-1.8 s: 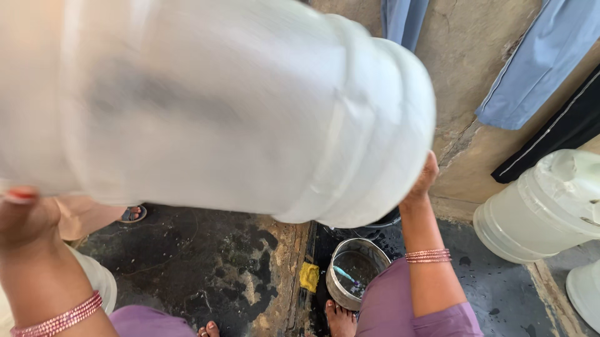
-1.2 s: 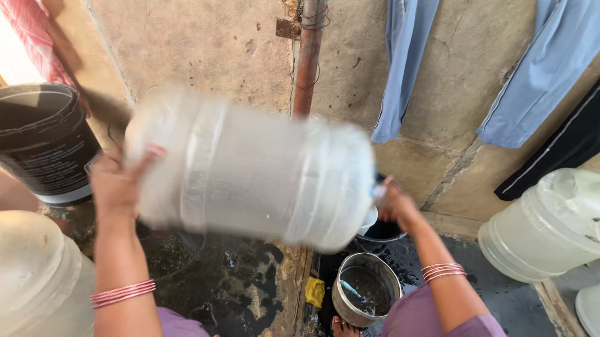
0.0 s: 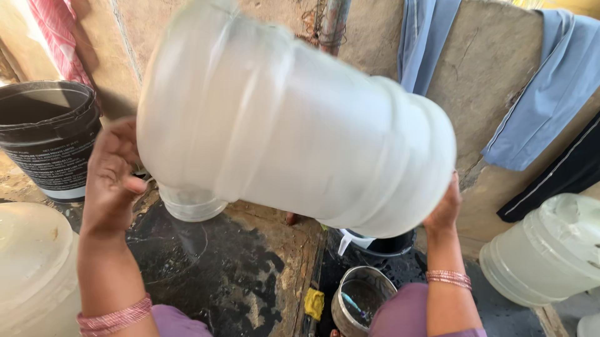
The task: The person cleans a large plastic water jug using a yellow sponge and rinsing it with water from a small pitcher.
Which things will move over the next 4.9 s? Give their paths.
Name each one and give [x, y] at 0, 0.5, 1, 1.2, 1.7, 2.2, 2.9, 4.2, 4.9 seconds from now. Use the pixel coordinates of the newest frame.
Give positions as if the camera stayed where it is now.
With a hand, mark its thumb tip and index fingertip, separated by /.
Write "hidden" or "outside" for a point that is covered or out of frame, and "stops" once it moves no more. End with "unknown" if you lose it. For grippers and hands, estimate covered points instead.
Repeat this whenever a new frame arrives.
large translucent plastic water jug with blue US lettering: [291, 126] [275, 207] [263, 112] [285, 134] [275, 239] [278, 120] [276, 194] [286, 128] [283, 190]
left hand: [141, 187]/[144, 116] [213, 172]/[177, 168] [137, 157]/[126, 123] [210, 170]/[167, 104] [216, 189]/[183, 203] [210, 182]/[135, 97] [207, 169]/[170, 163] [179, 174]/[151, 119] [196, 163]/[188, 160]
right hand: [438, 171]/[422, 169] [393, 193]/[380, 224] [429, 170]/[418, 157] [430, 168]/[416, 153] [379, 205]/[376, 230] [429, 157]/[411, 152] [395, 180]/[387, 203] [441, 169]/[427, 160] [414, 180]/[401, 191]

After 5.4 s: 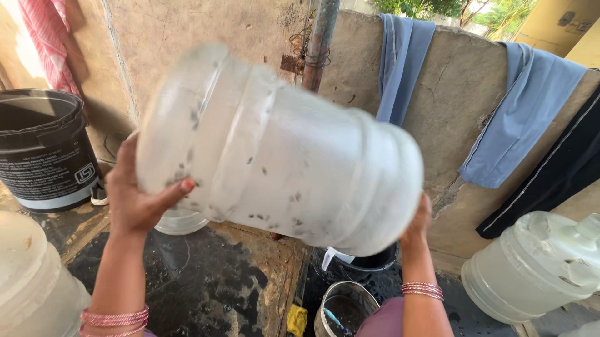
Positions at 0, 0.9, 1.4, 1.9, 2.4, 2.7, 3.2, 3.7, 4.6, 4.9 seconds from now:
large translucent plastic water jug with blue US lettering: [279, 154] [277, 170] [267, 239] [277, 178] [269, 215] [282, 162] [267, 241] [286, 161] [277, 160] [267, 219]
left hand: [191, 187]/[155, 133] [189, 177]/[151, 139] [197, 197]/[166, 191] [201, 177]/[169, 152] [190, 184]/[184, 192] [191, 184]/[173, 143] [206, 199]/[174, 213] [208, 186]/[175, 138] [198, 156]/[124, 114] [208, 185]/[175, 189]
right hand: [423, 191]/[403, 184] [420, 188]/[408, 184] [375, 208]/[371, 220] [415, 188]/[403, 187] [384, 199]/[375, 220] [423, 188]/[412, 188] [376, 209]/[371, 233] [425, 187]/[406, 175] [422, 178]/[407, 171] [383, 202]/[373, 223]

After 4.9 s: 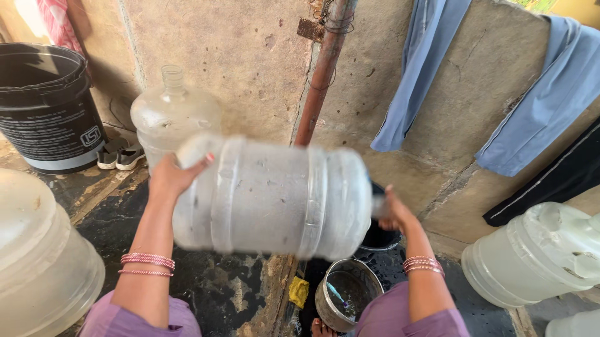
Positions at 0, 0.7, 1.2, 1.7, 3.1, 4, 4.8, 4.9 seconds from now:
large translucent plastic water jug with blue US lettering: [272, 199] [282, 155] [280, 180] [290, 164] [271, 194] [256, 234] [329, 118] [359, 142]
left hand: [213, 161]/[178, 164] [205, 147]/[143, 110] [202, 156]/[153, 130] [207, 164]/[173, 131] [204, 166]/[176, 166] [208, 186]/[171, 193] unknown
right hand: [391, 188]/[379, 208] [418, 169]/[406, 162] [406, 175]/[390, 187] [431, 173]/[412, 178] [393, 177]/[385, 191] [363, 221]/[355, 236] [328, 198]/[312, 188] [341, 215]/[325, 204]

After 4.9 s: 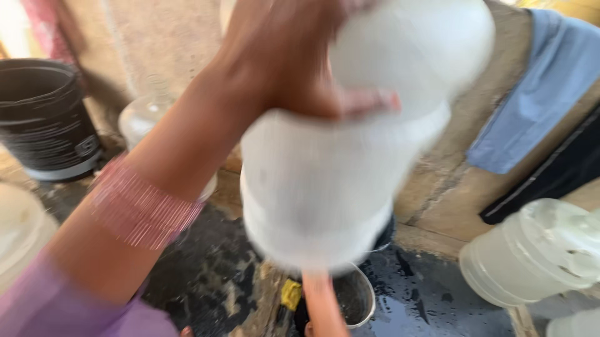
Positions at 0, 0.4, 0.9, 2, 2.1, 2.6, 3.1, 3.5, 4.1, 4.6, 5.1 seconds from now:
large translucent plastic water jug with blue US lettering: [337, 140] [441, 156] [487, 186] [433, 159] [449, 150] [464, 163] [433, 173] [388, 154] [437, 131] [448, 102] [405, 119]
left hand: [386, 125]/[387, 20] [341, 242]/[313, 138] [385, 258]/[379, 232] [371, 271]/[367, 247] [375, 279]/[372, 253] [390, 258]/[388, 237] [381, 270]/[378, 250] [363, 251]/[355, 236] [398, 260]/[392, 233] [403, 216]/[386, 189] [376, 233]/[359, 210]
right hand: [325, 215]/[310, 203] [372, 235]/[357, 219] [381, 246]/[368, 231] [383, 256]/[370, 241] [395, 250]/[382, 233] [391, 266]/[380, 248] [385, 252]/[375, 234] [375, 265]/[367, 249] [395, 252]/[385, 234] [390, 218]/[380, 204] [396, 227]/[385, 211]

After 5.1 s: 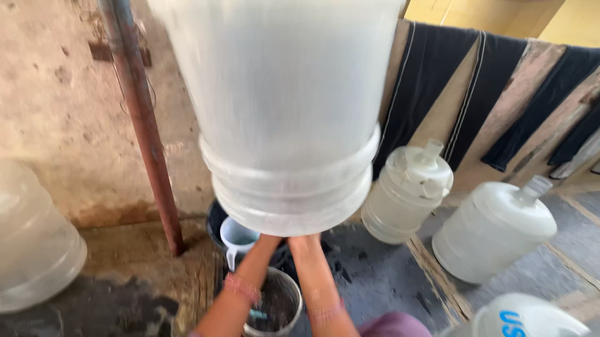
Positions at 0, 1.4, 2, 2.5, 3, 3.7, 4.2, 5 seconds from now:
large translucent plastic water jug with blue US lettering: [286, 98] [86, 226] [175, 234] [151, 232] [147, 231] [173, 245] stops
small white plastic pitcher: [239, 236] [239, 236] [239, 236] [235, 193] [245, 206] [161, 182] outside outside
left hand: [302, 214]/[281, 198] [185, 189]/[204, 180] [155, 212]/[198, 207] [135, 204]/[99, 215] [160, 206]/[126, 201] [179, 215]/[165, 194] [182, 206]/[162, 191] [182, 207]/[153, 193]
right hand: [315, 201]/[301, 191] [294, 235]/[288, 236] [277, 229]/[265, 217] [269, 204]/[271, 207] [274, 213]/[279, 217] [261, 189]/[272, 183] [201, 176]/[210, 164] [177, 173]/[183, 161]

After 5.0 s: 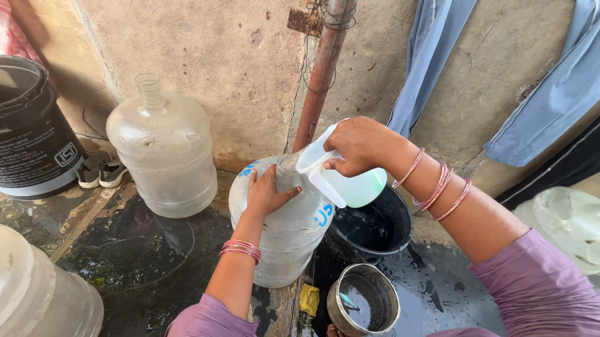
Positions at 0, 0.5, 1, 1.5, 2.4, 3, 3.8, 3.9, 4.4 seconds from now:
large translucent plastic water jug with blue US lettering: [279, 223] [279, 218] [281, 212] [275, 221] [334, 188] [365, 163] [285, 213] [306, 161] [315, 202]
small white plastic pitcher: [347, 173] [344, 173] [363, 193] [364, 223] hidden hidden hidden hidden hidden
left hand: [300, 191]/[274, 167] [304, 192]/[270, 166] [302, 207]/[264, 172] [235, 261]/[240, 259] [249, 248]/[262, 238] [230, 187]/[244, 176] [235, 158]/[203, 156] [232, 133]/[210, 114] [260, 155]/[221, 143]
right hand: [330, 166]/[334, 154] [323, 166]/[328, 155] [360, 189]/[368, 182] [356, 231]/[364, 225] unknown

